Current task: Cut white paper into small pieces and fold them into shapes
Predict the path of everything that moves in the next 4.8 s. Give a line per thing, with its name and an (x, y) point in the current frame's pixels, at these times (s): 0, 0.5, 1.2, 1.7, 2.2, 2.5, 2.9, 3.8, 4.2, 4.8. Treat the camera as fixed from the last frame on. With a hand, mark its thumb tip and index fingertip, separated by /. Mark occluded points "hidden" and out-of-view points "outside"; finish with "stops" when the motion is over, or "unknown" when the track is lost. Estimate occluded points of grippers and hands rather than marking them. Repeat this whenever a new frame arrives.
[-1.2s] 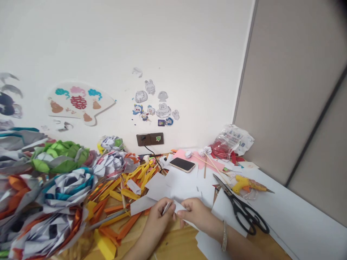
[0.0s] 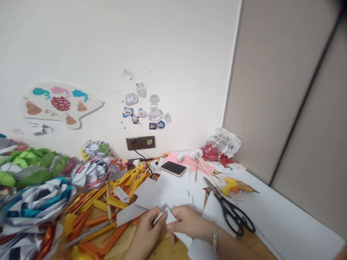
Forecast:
white paper piece: (171, 217) (165, 211) (161, 206) (161, 207) (160, 207) (161, 208) (160, 209) (161, 210) (163, 203) (165, 206)
small narrow folded white paper: (157, 218) (146, 210) (151, 214) (154, 217) (155, 217) (155, 218) (155, 219) (141, 208) (145, 210) (155, 219)
left hand: (167, 212)/(158, 226) (156, 201)/(150, 218) (161, 206)/(156, 221) (166, 210)/(162, 226) (167, 209)/(164, 229) (166, 210)/(163, 231) (167, 213)/(163, 228) (148, 199)/(151, 219) (153, 202)/(160, 213) (165, 210)/(165, 222)
right hand: (168, 228)/(171, 230) (167, 221)/(169, 224) (164, 217)/(166, 222) (165, 217)/(166, 227) (168, 210)/(169, 225) (165, 218)/(165, 227) (165, 218)/(165, 229) (167, 214)/(168, 221) (167, 208)/(170, 217) (166, 221)/(174, 227)

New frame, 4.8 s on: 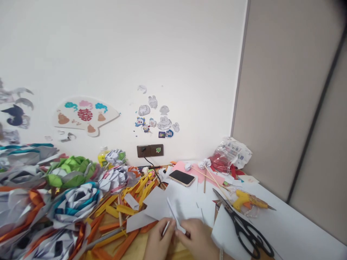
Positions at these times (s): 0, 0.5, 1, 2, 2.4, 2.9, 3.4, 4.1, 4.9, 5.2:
white paper piece: (175, 215) (170, 218) (172, 217) (173, 213) (174, 211) (175, 211) (177, 212) (176, 211) (182, 242) (183, 243)
small narrow folded white paper: (165, 228) (162, 223) (164, 224) (159, 221) (165, 224) (166, 227) (167, 227) (168, 227) (165, 222) (163, 223)
left hand: (175, 219)/(175, 232) (171, 214)/(169, 230) (173, 215)/(169, 229) (169, 215)/(167, 228) (175, 224)/(175, 227) (182, 227)/(180, 224) (183, 228)/(179, 227) (182, 228)/(179, 228) (174, 218)/(166, 231) (174, 218)/(167, 232)
right hand: (176, 232)/(184, 240) (176, 234)/(179, 239) (177, 238)/(171, 230) (179, 233)/(176, 234) (177, 224)/(179, 223) (179, 224)/(180, 223) (181, 223)/(182, 223) (188, 206)/(186, 210) (180, 223)/(175, 214) (181, 221)/(177, 207)

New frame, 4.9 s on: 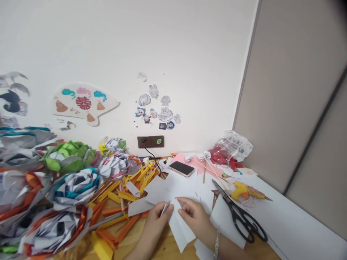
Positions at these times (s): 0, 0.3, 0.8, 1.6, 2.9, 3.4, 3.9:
white paper piece: (181, 227) (181, 227) (182, 228) (181, 228) (182, 231) (184, 235) (180, 234)
small narrow folded white paper: (165, 209) (163, 209) (165, 210) (162, 208) (164, 211) (167, 214) (166, 216)
left hand: (174, 205)/(166, 217) (174, 205)/(167, 218) (177, 206)/(168, 219) (174, 203)/(166, 218) (176, 205)/(170, 218) (178, 208)/(175, 219) (177, 210)/(176, 218)
right hand: (179, 210)/(175, 201) (180, 208)/(176, 195) (179, 208)/(175, 204) (178, 209)/(175, 206) (179, 210)/(176, 209) (180, 215)/(178, 205) (178, 212)/(176, 204)

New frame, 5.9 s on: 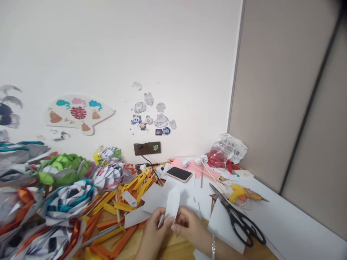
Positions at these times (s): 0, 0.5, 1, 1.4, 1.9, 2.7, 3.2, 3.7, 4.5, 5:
white paper piece: (173, 204) (176, 204) (176, 204) (175, 204) (174, 206) (175, 207) (176, 206) (175, 206) (171, 229) (175, 233)
small narrow folded white paper: (160, 221) (163, 220) (165, 222) (165, 223) (166, 229) (166, 229) (166, 228) (165, 228) (157, 218) (158, 218)
left hand: (173, 216)/(172, 218) (176, 214)/(173, 227) (176, 215)/(174, 230) (177, 216)/(174, 231) (180, 220)/(179, 230) (179, 220)/(180, 230) (180, 219)/(181, 231) (177, 218)/(177, 228) (168, 210)/(167, 220) (174, 213)/(169, 224)
right hand: (170, 226)/(173, 223) (175, 212)/(176, 221) (175, 211)/(178, 220) (176, 210)/(181, 220) (175, 212)/(177, 224) (175, 213)/(176, 224) (177, 210)/(176, 225) (176, 210)/(179, 225) (177, 222)/(173, 210) (178, 218)/(171, 211)

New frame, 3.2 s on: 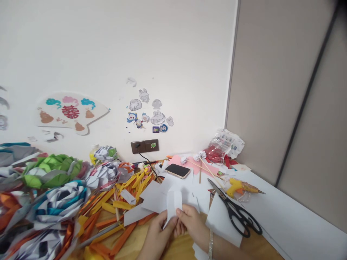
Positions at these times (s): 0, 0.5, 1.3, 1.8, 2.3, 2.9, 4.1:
white paper piece: (174, 203) (174, 203) (170, 225) (174, 229) (177, 230) (178, 230) (182, 227)
small narrow folded white paper: (165, 225) (164, 224) (156, 215) (157, 215) (160, 216) stops
left hand: (179, 215)/(180, 227) (176, 214)/(176, 223) (167, 207)/(166, 216) (172, 209)/(168, 220) (174, 212)/(168, 226) stops
right hand: (175, 207)/(175, 221) (175, 206)/(178, 220) (176, 218)/(172, 206) (176, 214)/(170, 207) (177, 213)/(173, 208) (178, 214)/(173, 209) (174, 214)/(174, 212)

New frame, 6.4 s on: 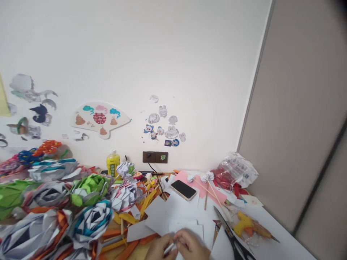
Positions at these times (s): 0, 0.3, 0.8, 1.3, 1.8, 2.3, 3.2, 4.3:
white paper piece: (180, 256) outside outside outside outside (177, 236) (177, 243) (178, 247)
small narrow folded white paper: (169, 248) (169, 247) (170, 247) (169, 249) (166, 243) (159, 233) (161, 233) (163, 236)
left hand: (177, 249)/(174, 253) (177, 247)/(176, 254) (178, 247)/(177, 254) (179, 247)/(179, 254) (179, 239)/(173, 253) (170, 231)/(164, 239) (172, 228)/(170, 240) (176, 237)/(171, 245)
right hand: (178, 245)/(173, 241) (179, 244)/(174, 241) (180, 243)/(175, 240) (180, 242)/(175, 241) (179, 242)/(176, 240) (183, 229)/(178, 234) (184, 231)/(183, 236) (184, 235)/(182, 238)

